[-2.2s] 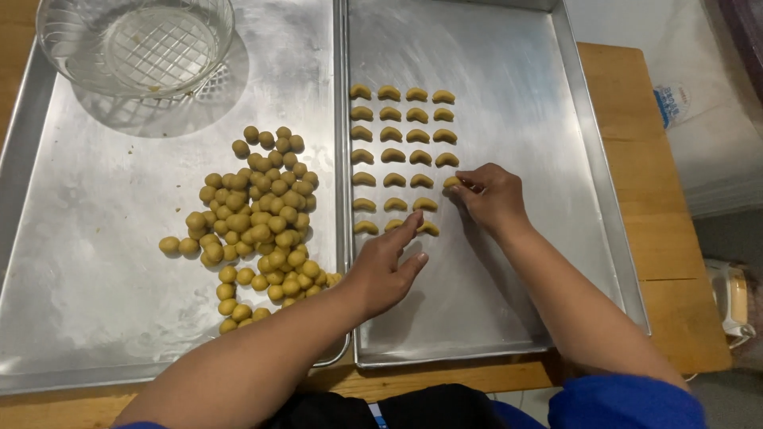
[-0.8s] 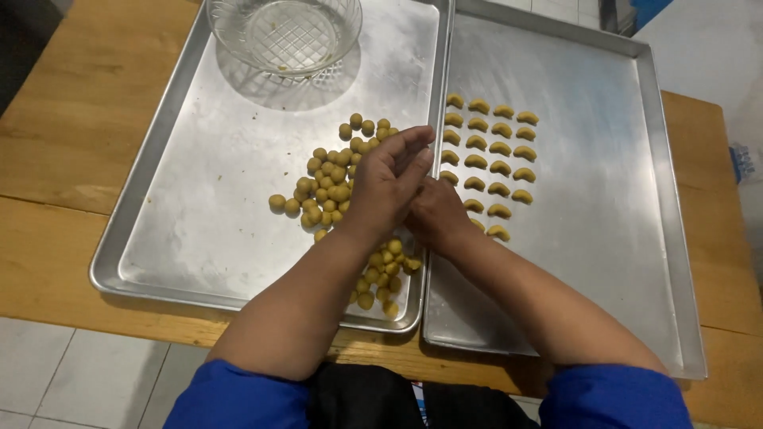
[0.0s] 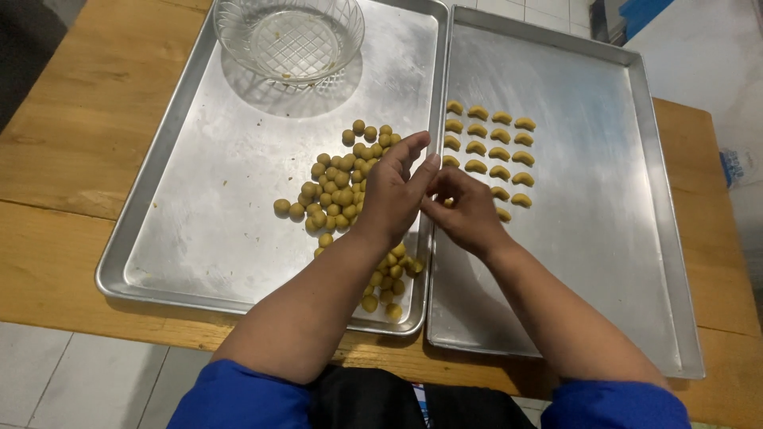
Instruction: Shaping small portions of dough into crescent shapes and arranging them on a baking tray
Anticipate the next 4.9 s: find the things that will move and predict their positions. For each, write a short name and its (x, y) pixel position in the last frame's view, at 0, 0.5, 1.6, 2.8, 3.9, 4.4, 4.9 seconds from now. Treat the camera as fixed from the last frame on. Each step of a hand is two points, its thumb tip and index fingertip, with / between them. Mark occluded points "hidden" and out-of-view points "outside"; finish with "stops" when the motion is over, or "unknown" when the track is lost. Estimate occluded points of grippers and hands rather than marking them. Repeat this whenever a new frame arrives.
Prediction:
left hand: (436, 157)/(427, 134) (433, 168)/(482, 179) (454, 182)/(508, 201) (443, 179)/(505, 199) (434, 199)/(503, 185) (445, 211)/(512, 181) (436, 179)/(518, 189)
right hand: (418, 199)/(426, 191) (437, 248)/(445, 170) (428, 300)/(465, 197) (420, 312)/(461, 195) (494, 238)/(533, 163) (455, 292)/(493, 193) (466, 250)/(512, 166)

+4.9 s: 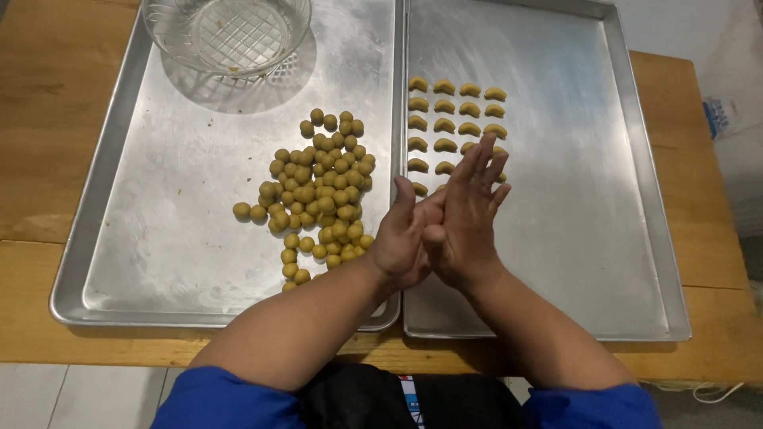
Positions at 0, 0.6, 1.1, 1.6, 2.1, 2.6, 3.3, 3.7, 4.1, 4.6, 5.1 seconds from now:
yellow dough piece: hidden hidden (429, 229) (470, 235) (517, 190) (494, 194) stops
left hand: (392, 171)/(484, 171) (402, 174)/(487, 174) (391, 174)/(447, 164) (459, 205)/(458, 185) (466, 203)/(444, 182) (447, 200)/(454, 184) (432, 191)/(436, 176) (431, 189)/(436, 176) (426, 186)/(430, 173) (338, 125)/(349, 109) (350, 120)/(363, 109)
right hand: (429, 244)/(475, 147) (427, 234)/(471, 148) (423, 251)/(435, 221) (469, 237)/(469, 229) (519, 192)/(524, 184) (500, 197)/(503, 188) (475, 198)/(477, 188) (504, 200)/(508, 183) (499, 202)/(503, 191) (437, 234)/(432, 210) (370, 269)/(367, 233)

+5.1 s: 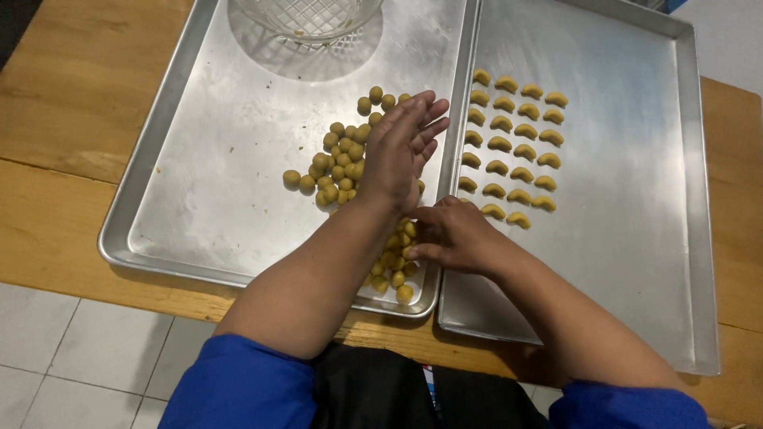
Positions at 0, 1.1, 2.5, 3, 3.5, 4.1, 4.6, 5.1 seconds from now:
yellow dough piece: (409, 253) hidden hidden hidden hidden hidden (493, 243) hidden
left hand: (420, 104)/(431, 95) (449, 289)/(528, 166) (457, 171)/(542, 173) (467, 185)/(519, 165) (487, 212)/(578, 156) (473, 170)/(548, 186) (457, 175)/(539, 191) (474, 170)/(556, 184)
right hand: (407, 257)/(407, 221) (464, 254)/(520, 165) (494, 251)/(553, 157) (501, 255)/(582, 154) (444, 313)/(510, 194) (499, 232)/(564, 145) (532, 253)/(560, 168) (502, 225)/(556, 146)

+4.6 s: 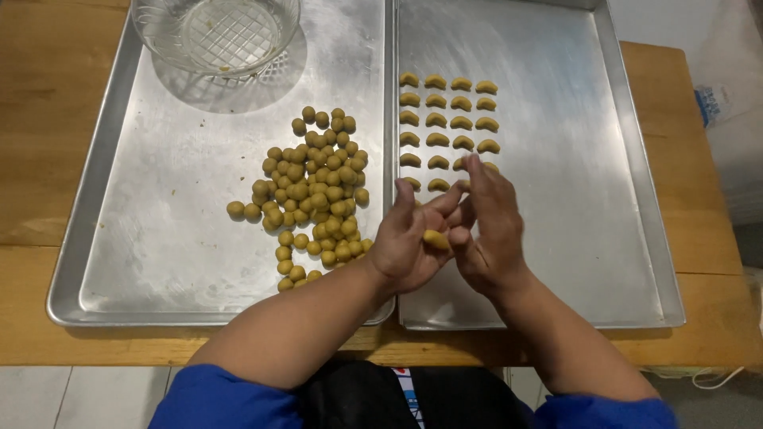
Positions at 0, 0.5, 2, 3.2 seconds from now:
yellow dough piece: (436, 240) hidden (508, 209) (488, 210)
left hand: (386, 182)/(473, 182) (395, 175)/(477, 174) (453, 206)/(445, 182) (440, 203)/(434, 181)
right hand: (456, 245)/(472, 158) (427, 223)/(471, 137) (507, 215)/(515, 201) (492, 195)/(496, 183)

